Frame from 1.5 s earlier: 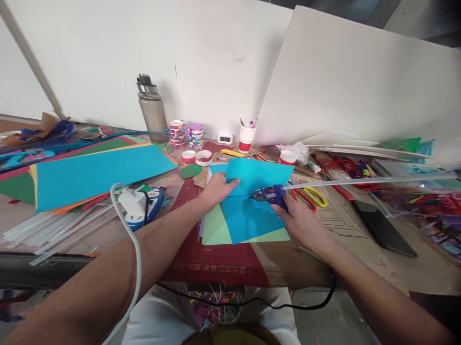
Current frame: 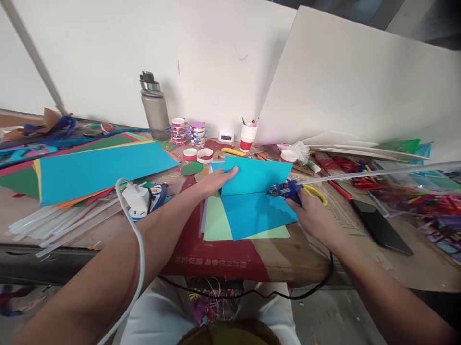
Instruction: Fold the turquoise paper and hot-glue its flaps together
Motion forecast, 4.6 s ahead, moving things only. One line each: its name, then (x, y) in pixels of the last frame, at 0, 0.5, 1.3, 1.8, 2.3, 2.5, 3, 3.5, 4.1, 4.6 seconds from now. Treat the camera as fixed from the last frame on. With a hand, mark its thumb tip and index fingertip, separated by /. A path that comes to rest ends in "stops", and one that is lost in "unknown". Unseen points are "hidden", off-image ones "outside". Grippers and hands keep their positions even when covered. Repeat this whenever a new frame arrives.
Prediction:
blue hot glue gun: (287, 190) (251, 194) (243, 191) (242, 193) (273, 198) (292, 190) (282, 193) (257, 197) (295, 189) (294, 188)
right hand: (287, 198)/(287, 195) (255, 203)/(254, 198) (247, 201)/(247, 197) (247, 204)/(247, 198) (276, 207)/(275, 202) (290, 198)/(291, 195) (281, 201)/(281, 198) (263, 206)/(263, 200) (292, 195)/(294, 192) (292, 197)/(293, 196)

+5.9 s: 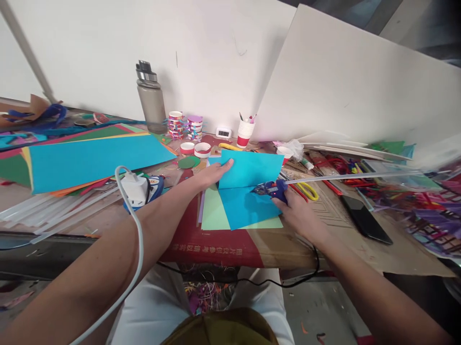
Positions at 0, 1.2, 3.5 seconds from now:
blue hot glue gun: (272, 190) (257, 192) (254, 187)
right hand: (276, 197)/(275, 193) (259, 202)/(259, 195) (259, 196)/(256, 192)

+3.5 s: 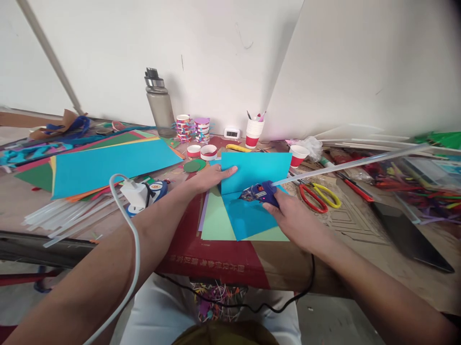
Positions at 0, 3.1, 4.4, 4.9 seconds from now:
blue hot glue gun: (261, 193) (270, 194) (259, 204) (296, 193)
right hand: (267, 203)/(264, 197) (275, 205)/(274, 200) (263, 216)/(263, 209) (297, 201)/(297, 207)

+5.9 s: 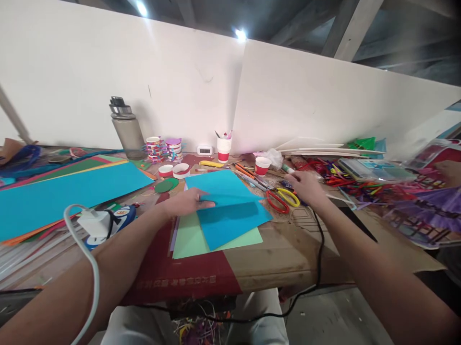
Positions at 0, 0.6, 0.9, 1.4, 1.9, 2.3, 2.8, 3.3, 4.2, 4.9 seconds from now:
light green paper sheet: (191, 238) (191, 238) (191, 238) (191, 238) (191, 238) (191, 238) (191, 238) (191, 238) (191, 238) (164, 239)
right hand: (287, 177)/(287, 183) (220, 206)/(222, 190) (228, 194)/(229, 180) (219, 208)/(221, 191) (223, 206)/(229, 190) (204, 211)/(207, 190) (211, 215)/(212, 196) (226, 212)/(232, 194) (207, 205)/(216, 188) (201, 212)/(210, 195)

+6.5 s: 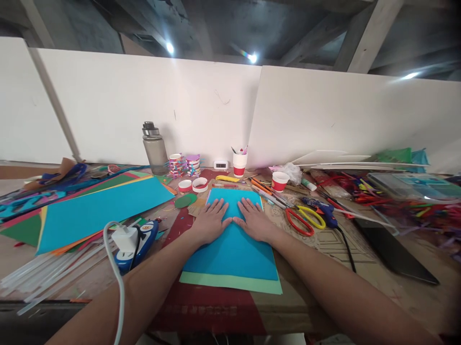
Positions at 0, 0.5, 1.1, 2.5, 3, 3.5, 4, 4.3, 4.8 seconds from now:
turquoise folded paper: (232, 232) (232, 232) (232, 233) (235, 226) (235, 227) (233, 228) (241, 225) (241, 218) (243, 224)
right hand: (233, 217)/(238, 203) (234, 213)/(242, 200) (237, 206)/(244, 193) (239, 240)/(236, 224) (245, 274)/(232, 236) (250, 264)/(235, 245) (256, 210)/(254, 214) (256, 206)/(253, 204) (238, 256)/(231, 247)

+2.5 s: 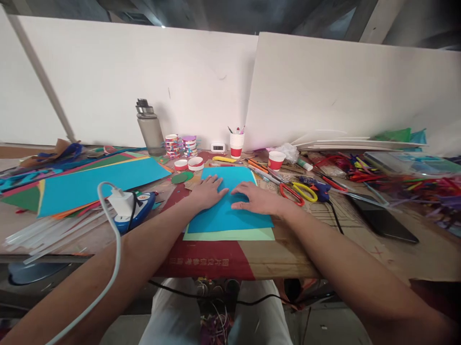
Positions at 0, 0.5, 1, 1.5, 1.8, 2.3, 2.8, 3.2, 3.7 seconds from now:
turquoise folded paper: (229, 199) (228, 200) (227, 200) (234, 196) (234, 190) stops
left hand: (228, 189)/(222, 179) (230, 193)/(229, 182) (229, 185)/(229, 183) (209, 157)/(225, 174) (227, 191)/(230, 177) (228, 190)/(230, 177) (227, 188)/(229, 177) (228, 185)/(227, 175) (227, 196)/(225, 185)
right hand: (232, 209)/(230, 197) (236, 235)/(225, 206) (241, 228)/(228, 213) (248, 181)/(247, 186) (248, 177)/(246, 176) (230, 222)/(223, 215) (227, 227)/(220, 208) (228, 215)/(227, 210) (231, 220)/(227, 208)

